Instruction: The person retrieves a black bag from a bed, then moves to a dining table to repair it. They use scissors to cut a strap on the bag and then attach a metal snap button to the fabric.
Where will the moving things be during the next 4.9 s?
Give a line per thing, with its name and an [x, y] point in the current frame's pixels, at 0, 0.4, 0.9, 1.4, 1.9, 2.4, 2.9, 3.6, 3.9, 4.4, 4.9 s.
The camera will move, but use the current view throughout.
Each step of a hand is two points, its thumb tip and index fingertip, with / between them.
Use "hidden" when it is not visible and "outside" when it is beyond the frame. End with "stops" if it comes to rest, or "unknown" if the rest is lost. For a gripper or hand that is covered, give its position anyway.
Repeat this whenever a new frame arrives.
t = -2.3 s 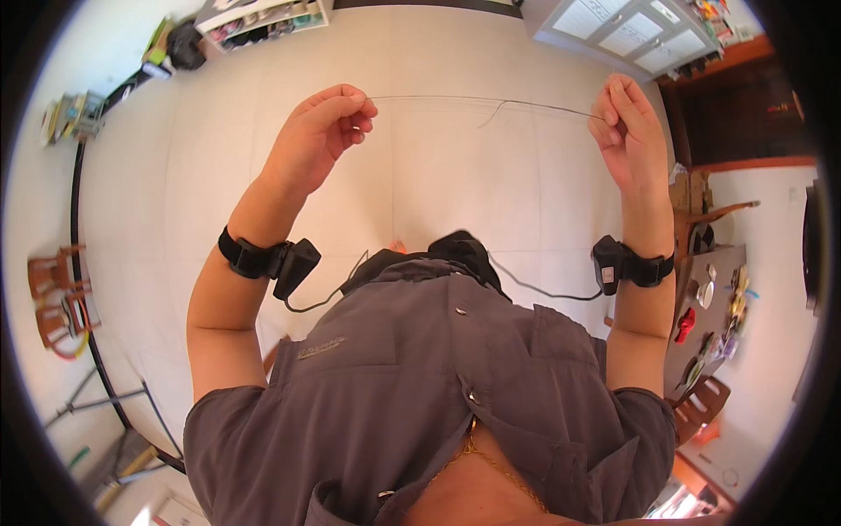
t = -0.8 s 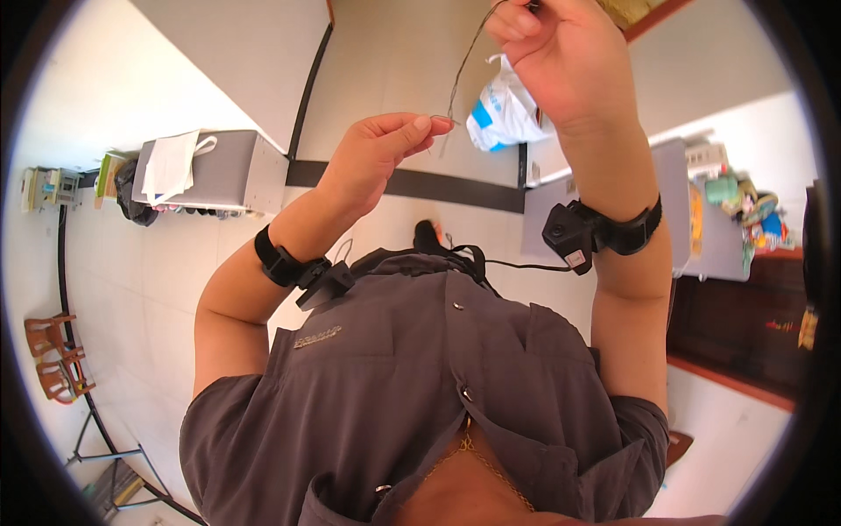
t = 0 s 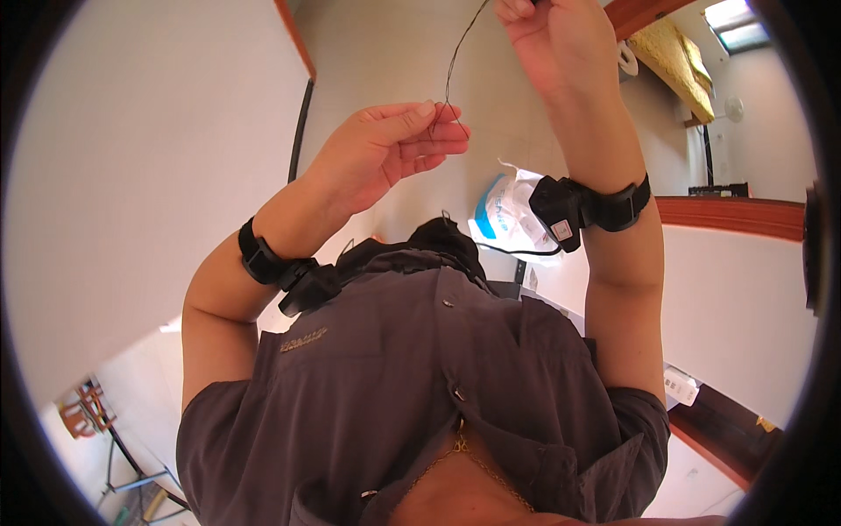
needle with black thread: [459, 46] outside outside outside outside outside outside outside outside outside outside
round metal button: [527, 38] outside outside outside outside outside outside outside outside hidden hidden
left hand: [425, 100]/[453, 115] outside outside outside outside outside outside outside outside outside outside

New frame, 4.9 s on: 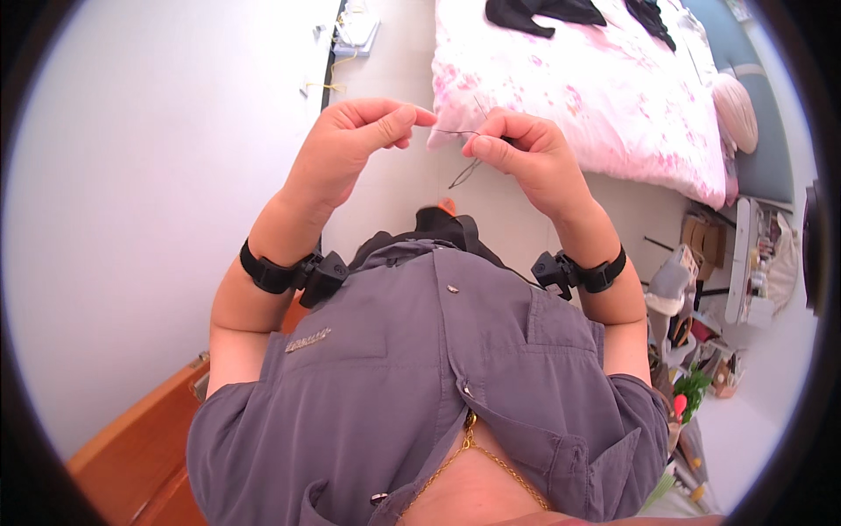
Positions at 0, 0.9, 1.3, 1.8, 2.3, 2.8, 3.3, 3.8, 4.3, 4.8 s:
needle with black thread: [468, 147] outside outside outside outside outside outside outside hidden hidden
black garment with metal buckle: [539, 12] [539, 12] [539, 12] [539, 12] [539, 12] [539, 12] [539, 12] outside [437, 51] [367, 196]
left hand: [410, 112]/[427, 119] outside outside outside outside outside outside outside outside [437, 198]/[431, 264]
right hand: [476, 145]/[470, 150] outside outside outside outside outside outside outside/[480, 2] outside/[409, 20] [355, 123]/[407, 148]

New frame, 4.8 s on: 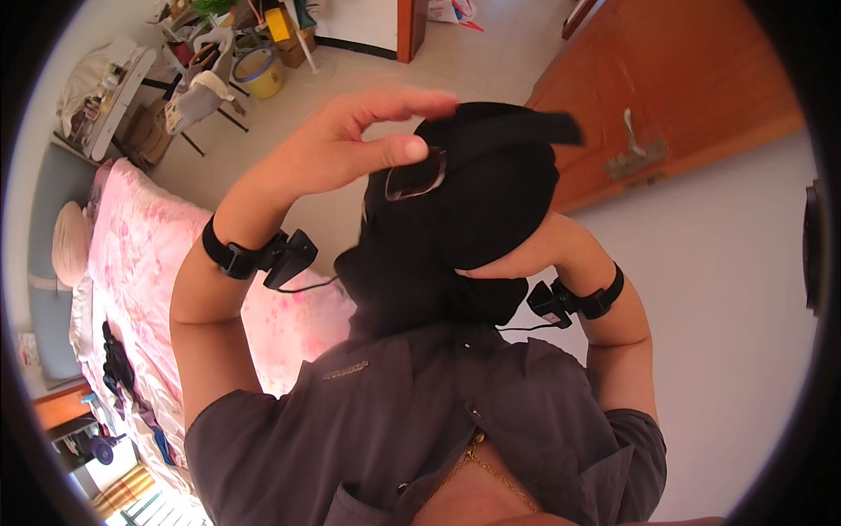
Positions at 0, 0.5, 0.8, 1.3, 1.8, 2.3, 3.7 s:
black garment with metal buckle: [467, 210] [485, 6] outside outside outside outside [570, 5]
left hand: [420, 140]/[441, 99] outside outside outside outside outside outside
right hand: [463, 263]/[423, 216] [500, 9]/outside outside outside outside outside outside

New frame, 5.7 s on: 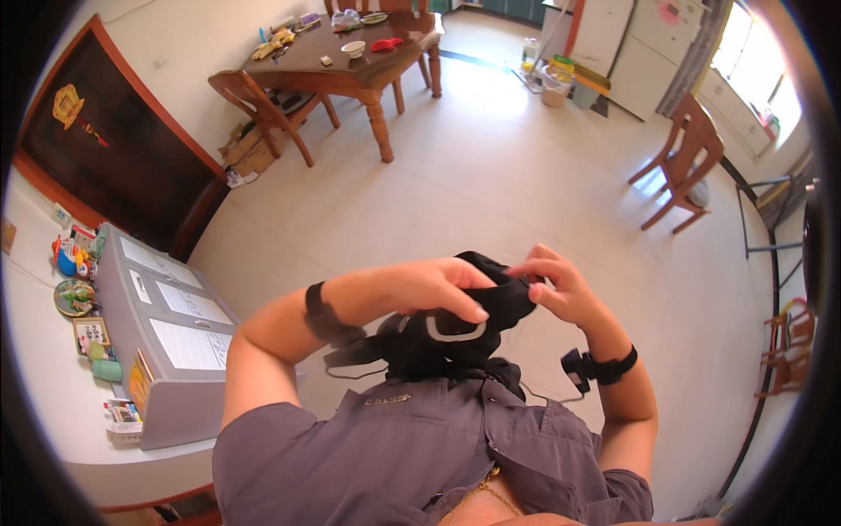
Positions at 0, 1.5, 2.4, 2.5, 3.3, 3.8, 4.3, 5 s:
black garment with metal buckle: [453, 329] outside outside outside outside outside outside outside
left hand: [481, 319]/[505, 316] outside outside outside outside outside stops
right hand: [524, 295]/[513, 273] outside outside outside outside outside outside outside

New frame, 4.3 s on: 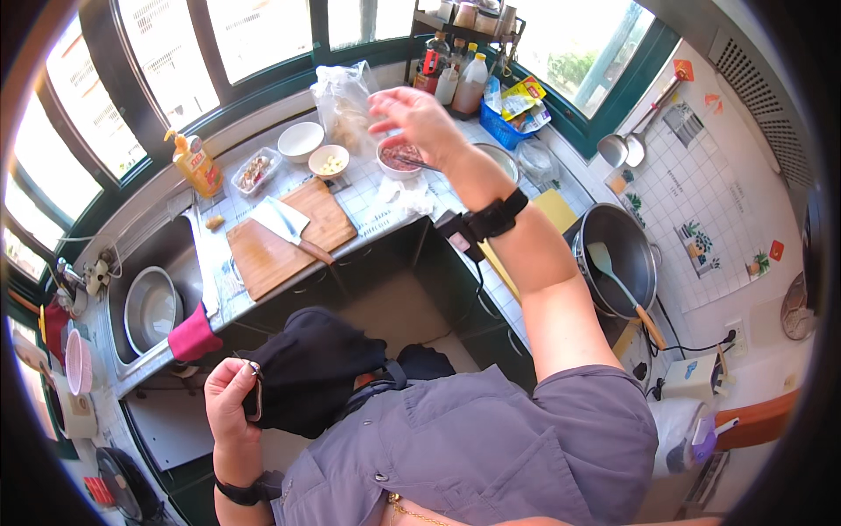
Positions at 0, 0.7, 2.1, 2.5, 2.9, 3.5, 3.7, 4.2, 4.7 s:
needle with black thread: hidden hidden [197, 454] outside hidden hidden hidden hidden hidden
black garment with metal buckle: [313, 371] [273, 273] [239, 435] outside hidden hidden hidden hidden hidden
gold-handled scissors: hidden [512, 57] [246, 57] outside hidden hidden hidden hidden hidden
round metal button: hidden hidden [211, 448] outside hidden hidden hidden hidden hidden
left hand: [248, 369]/[246, 374] [207, 280]/[197, 275] [207, 456]/[210, 453] outside unknown
right hand: [378, 102]/[373, 106] [515, 70]/[518, 68] [244, 56]/[232, 60] outside outside unknown

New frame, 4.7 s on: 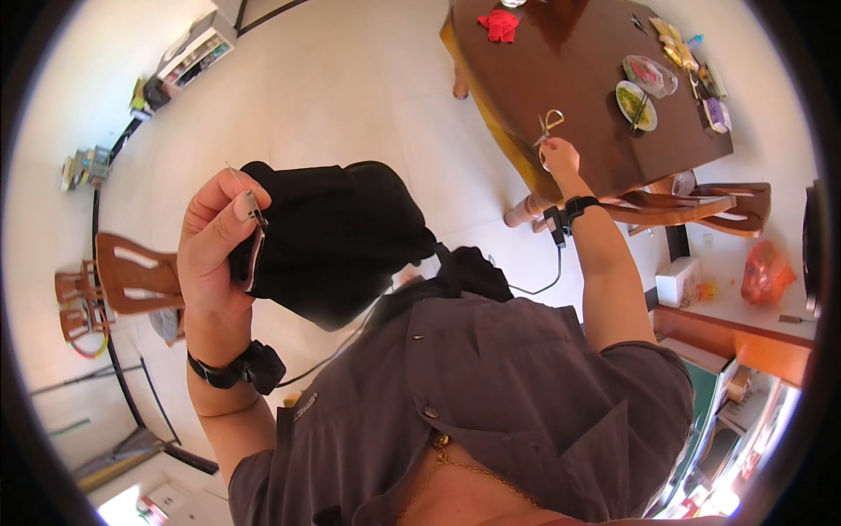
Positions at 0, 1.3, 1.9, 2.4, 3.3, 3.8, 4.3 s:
needle with black thread: [234, 172] outside outside outside hidden hidden hidden
black garment with metal buckle: [335, 237] outside outside outside outside [473, 9] [496, 31]
gold-handled scissors: [547, 133] [533, 91] stops
round metal button: [254, 206] outside outside hidden hidden hidden hidden
left hand: [248, 200]/[250, 208] outside outside outside outside outside [503, 2]/[526, 20]
right hand: [541, 143]/[543, 143] outside outside outside [495, 37]/[499, 32] [492, 54]/[494, 60] [513, 64]/[520, 68]

